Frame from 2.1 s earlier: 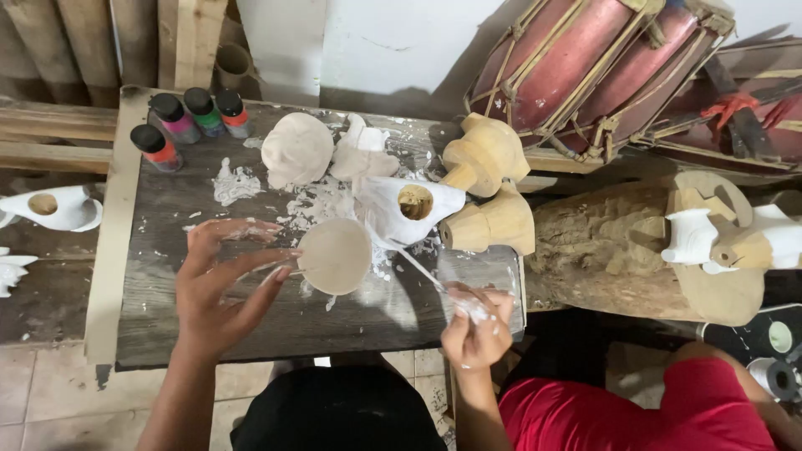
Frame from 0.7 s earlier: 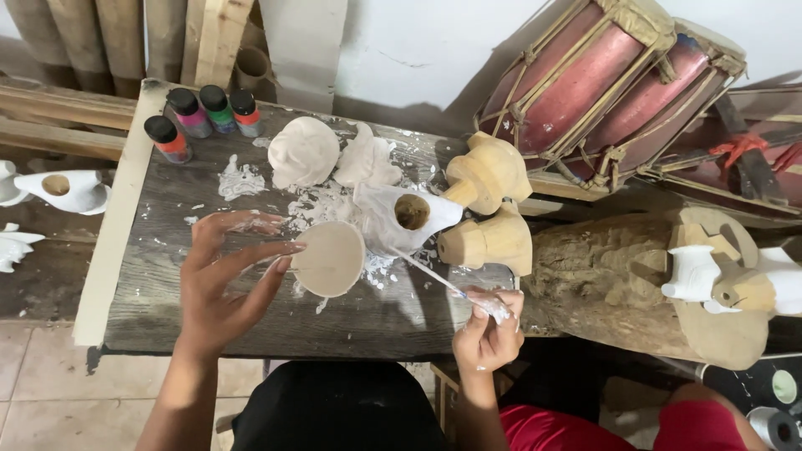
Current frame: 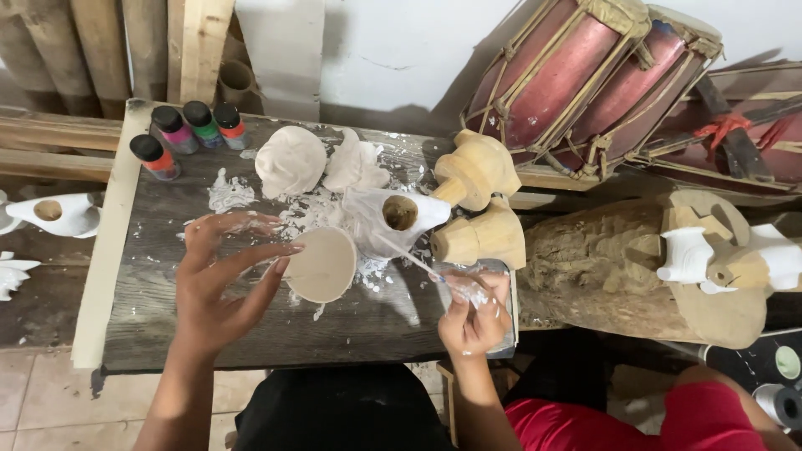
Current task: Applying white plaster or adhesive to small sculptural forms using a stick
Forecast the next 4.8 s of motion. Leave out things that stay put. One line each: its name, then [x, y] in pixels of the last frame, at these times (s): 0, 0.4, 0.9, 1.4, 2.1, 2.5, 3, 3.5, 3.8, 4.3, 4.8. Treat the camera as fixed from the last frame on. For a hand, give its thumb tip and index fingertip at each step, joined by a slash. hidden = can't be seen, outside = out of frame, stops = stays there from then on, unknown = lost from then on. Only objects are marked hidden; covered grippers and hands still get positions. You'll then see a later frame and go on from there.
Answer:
thin plaster-coated brush: [435, 273] [425, 276] [424, 271] [419, 269] [446, 288] [427, 290] [435, 290] [446, 289] [456, 286] [447, 287] [466, 276]
left hand: [282, 255]/[292, 249] [267, 252]/[274, 246] [247, 252]/[257, 244] [237, 250]/[240, 246] [238, 256]/[242, 252] [244, 256]/[249, 252] [253, 257]/[257, 254] [266, 258]/[269, 257] [276, 264]/[279, 260] [284, 274]/[289, 268] [290, 279]/[296, 275]
right hand: [460, 289]/[452, 279] [448, 292]/[442, 282] [444, 285]/[437, 277] [434, 286]/[431, 281] [473, 310]/[465, 302] [452, 305]/[444, 301] [466, 308]/[460, 309] [471, 306]/[464, 303] [487, 308]/[480, 301] [469, 298]/[461, 298] [503, 295]/[494, 294]

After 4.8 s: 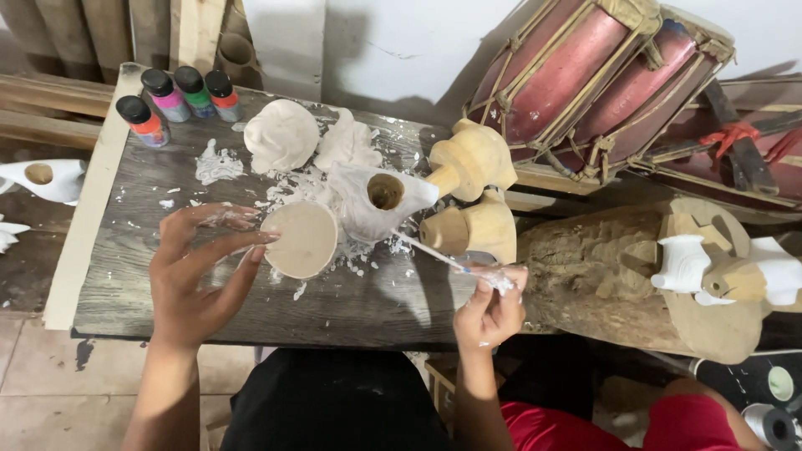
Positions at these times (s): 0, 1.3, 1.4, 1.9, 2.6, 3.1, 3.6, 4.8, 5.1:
thin plaster-coated brush: [449, 261] [438, 264] [427, 263] [418, 259] [405, 254] [444, 249] [422, 262] [412, 264] [415, 262]
left hand: [261, 244]/[267, 240] [292, 243]/[293, 239] [283, 244]/[291, 234] [248, 241]/[251, 235] [277, 222]/[287, 211] [290, 214]/[301, 203] [284, 199]/[294, 192] [282, 179]/[295, 169] [281, 179]/[291, 167]
right hand: [485, 282]/[477, 281] [475, 280]/[463, 277] [468, 281]/[456, 269] [316, 251]/[312, 248] [439, 265]/[429, 257] [484, 266]/[469, 262] [456, 275]/[445, 268] [439, 282]/[431, 276] [443, 283]/[437, 274]

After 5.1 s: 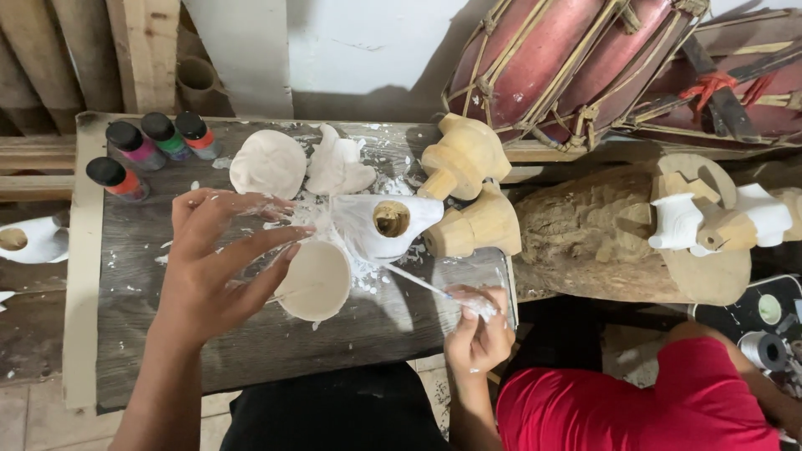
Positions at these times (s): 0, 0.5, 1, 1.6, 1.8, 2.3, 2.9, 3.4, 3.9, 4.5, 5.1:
thin plaster-coated brush: [437, 289] [424, 298] [454, 288] [466, 284] [460, 286] [474, 278] [471, 274] [463, 264] [465, 259] [480, 239] [479, 239]
left hand: [294, 241]/[304, 230] [284, 249]/[293, 237] [283, 254]/[293, 245] [287, 270]/[299, 259] [289, 273]/[302, 264] [292, 282]/[304, 271] [309, 299]/[317, 288] [311, 315]/[320, 309] [325, 309]/[335, 301] [323, 308]/[329, 302] [324, 304]/[330, 295]
right hand: [470, 308]/[460, 297] [451, 315]/[438, 306] [492, 308]/[480, 298] [503, 304]/[491, 293] [495, 302]/[482, 291] [511, 295]/[498, 285] [512, 288]/[497, 275] [501, 266]/[488, 264] [507, 263]/[498, 257] [526, 249]/[513, 240] [524, 247]/[512, 239]

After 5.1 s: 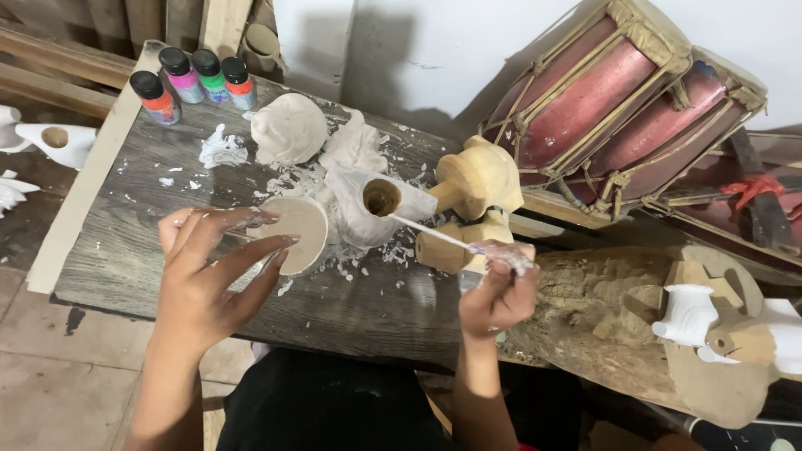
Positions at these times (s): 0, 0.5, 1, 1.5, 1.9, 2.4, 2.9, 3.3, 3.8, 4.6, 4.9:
thin plaster-coated brush: [461, 244] [468, 237] [437, 267] [305, 247] [299, 248] [394, 259] [417, 217] [430, 249] [422, 210] [428, 221] [424, 200]
left hand: [283, 249]/[290, 239] [281, 248]/[288, 238] [276, 251]/[282, 236] [244, 236]/[244, 220] [239, 231]/[241, 215] [240, 226]/[241, 215] [231, 222]/[237, 210] [232, 217]/[240, 203] [237, 213]/[246, 199] [241, 216]/[247, 201] [243, 219]/[249, 203]
right hand: [503, 264]/[495, 255] [514, 263]/[502, 257] [481, 286]/[469, 278] [323, 261]/[309, 244] [297, 257]/[296, 248] [434, 273]/[421, 270] [464, 241]/[452, 237] [463, 264]/[451, 261] [466, 229]/[456, 228] [474, 238]/[462, 238] [469, 218]/[458, 216]

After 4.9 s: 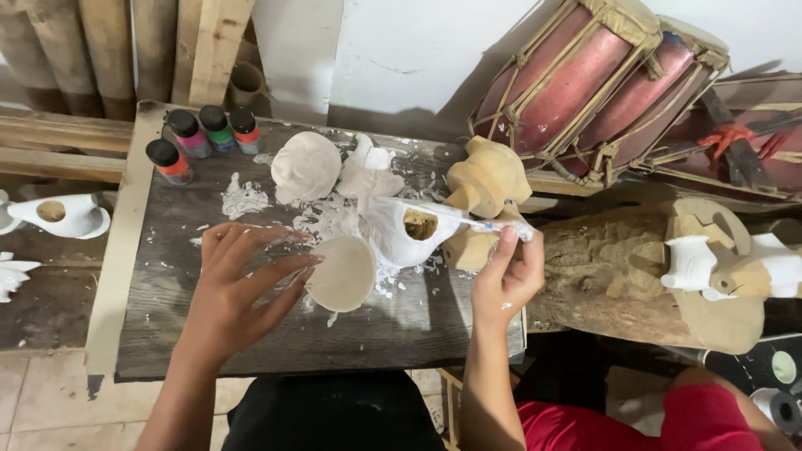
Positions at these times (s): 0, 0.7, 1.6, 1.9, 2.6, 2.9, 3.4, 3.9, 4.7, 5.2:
thin plaster-coated brush: [465, 220] [457, 225] [456, 241] [465, 251] [469, 245] [470, 224] [481, 227] [469, 223] [455, 225] [451, 218]
right hand: [513, 232]/[499, 230] [506, 235]/[495, 226] [502, 252]/[491, 246] [489, 257]/[481, 250] [517, 254]/[506, 246] [514, 236]/[500, 243] [524, 240]/[507, 246] [507, 236]/[493, 237] [500, 237]/[489, 235] [495, 229]/[482, 225]

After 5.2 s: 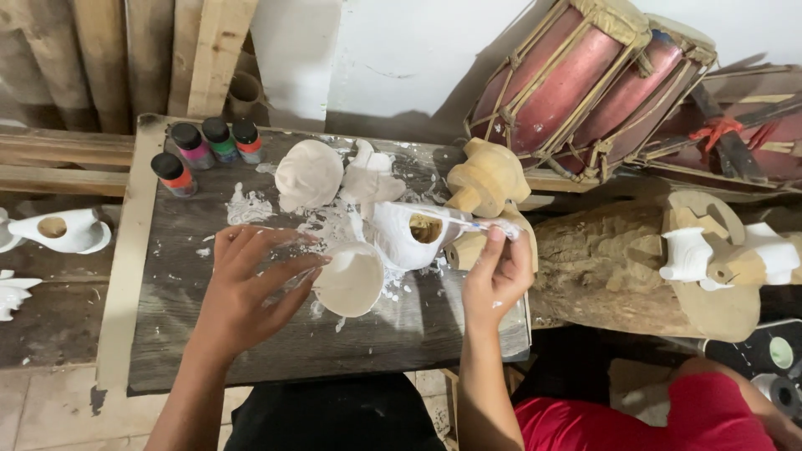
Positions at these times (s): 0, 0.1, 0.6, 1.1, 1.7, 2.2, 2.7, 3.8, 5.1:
thin plaster-coated brush: [457, 222] [450, 220] [466, 247] [471, 232] [477, 221] [492, 251] [484, 255] [475, 270] [375, 284]
left hand: [314, 273]/[322, 260] [313, 273]/[321, 260] [311, 272]/[315, 266] [322, 272]/[326, 269] [342, 277]/[345, 274] [344, 283]/[351, 274] [345, 286]/[353, 279] [344, 282]/[346, 278] [341, 270]/[349, 262]
right hand: [501, 231]/[487, 227] [492, 227]/[479, 225] [511, 252]/[494, 252] [522, 234]/[507, 236] [525, 221]/[509, 223] [539, 250]/[521, 251] [532, 254]/[516, 251] [524, 274]/[509, 274] [382, 289]/[379, 290]

